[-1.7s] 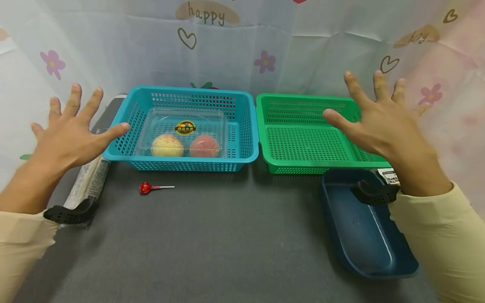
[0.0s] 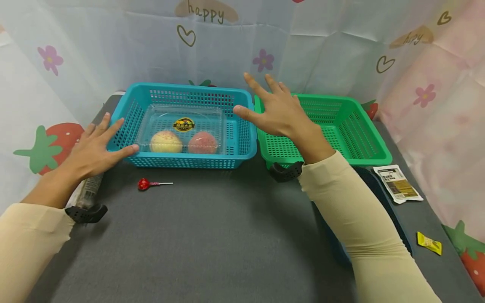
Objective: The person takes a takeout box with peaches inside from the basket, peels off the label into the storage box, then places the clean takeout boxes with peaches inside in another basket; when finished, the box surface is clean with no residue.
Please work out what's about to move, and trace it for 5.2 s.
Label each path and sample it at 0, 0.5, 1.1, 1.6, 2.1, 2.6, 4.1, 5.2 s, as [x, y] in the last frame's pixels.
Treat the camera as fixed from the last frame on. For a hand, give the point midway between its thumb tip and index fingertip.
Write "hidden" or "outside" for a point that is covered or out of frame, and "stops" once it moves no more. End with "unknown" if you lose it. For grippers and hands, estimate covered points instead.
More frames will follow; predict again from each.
clear plastic takeout box with two peaches: [181, 131] [181, 131] [181, 131] [181, 131] [181, 131] [185, 128] [221, 134] [251, 196]
round black and gold label: [183, 125] [183, 125] [183, 125] [183, 125] [183, 125] [186, 120] [226, 120] [257, 186]
right hand: [239, 95] [218, 101] [208, 110] [207, 125] [205, 127] [214, 118] [270, 126] [296, 186]

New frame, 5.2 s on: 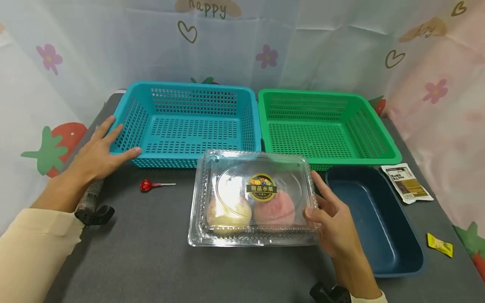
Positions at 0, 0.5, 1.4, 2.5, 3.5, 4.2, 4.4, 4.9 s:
left hand: [134, 137] [135, 136] [134, 137] [139, 135] [210, 178] [225, 191] stops
right hand: [302, 187] [301, 195] [295, 196] stops

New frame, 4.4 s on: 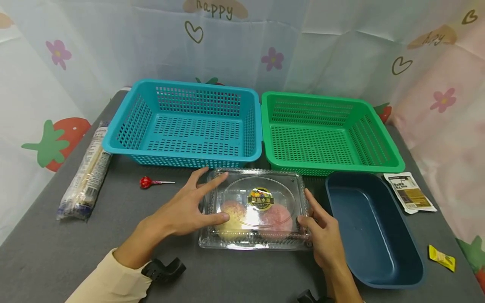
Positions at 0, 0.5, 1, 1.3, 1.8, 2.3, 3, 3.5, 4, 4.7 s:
round black and gold label: [261, 199] [260, 199] [261, 199] [261, 199] [261, 199] [259, 199] [261, 198] [266, 190] [282, 189] [310, 192]
right hand: [297, 199] [295, 198] [294, 183] [274, 176] [254, 182] [254, 188] [257, 188] [262, 180] [277, 176] [301, 180]

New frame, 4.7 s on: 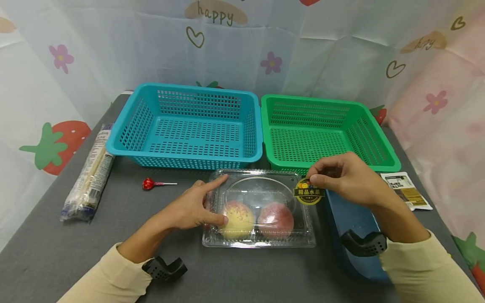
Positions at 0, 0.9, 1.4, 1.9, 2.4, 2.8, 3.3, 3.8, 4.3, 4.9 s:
round black and gold label: [309, 191] [343, 200] [352, 205] [349, 211] [347, 214] stops
right hand: [301, 179] [333, 187] [342, 191] [339, 198] [336, 201] [339, 194] [352, 174] [370, 152] [375, 150] [369, 160]

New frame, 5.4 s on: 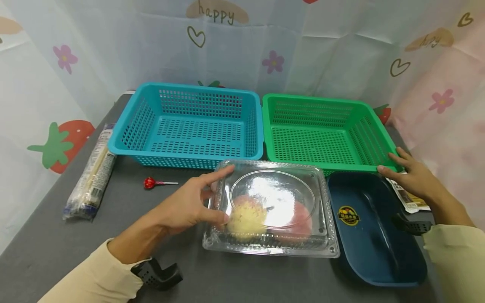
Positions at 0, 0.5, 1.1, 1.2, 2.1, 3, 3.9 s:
clear plastic takeout box with two peaches: [271, 208] [297, 179] [329, 134] [333, 130] [337, 127] [327, 135] [323, 141]
left hand: [230, 189] [247, 160] [282, 118] [287, 114] [301, 115] [296, 125] [292, 132]

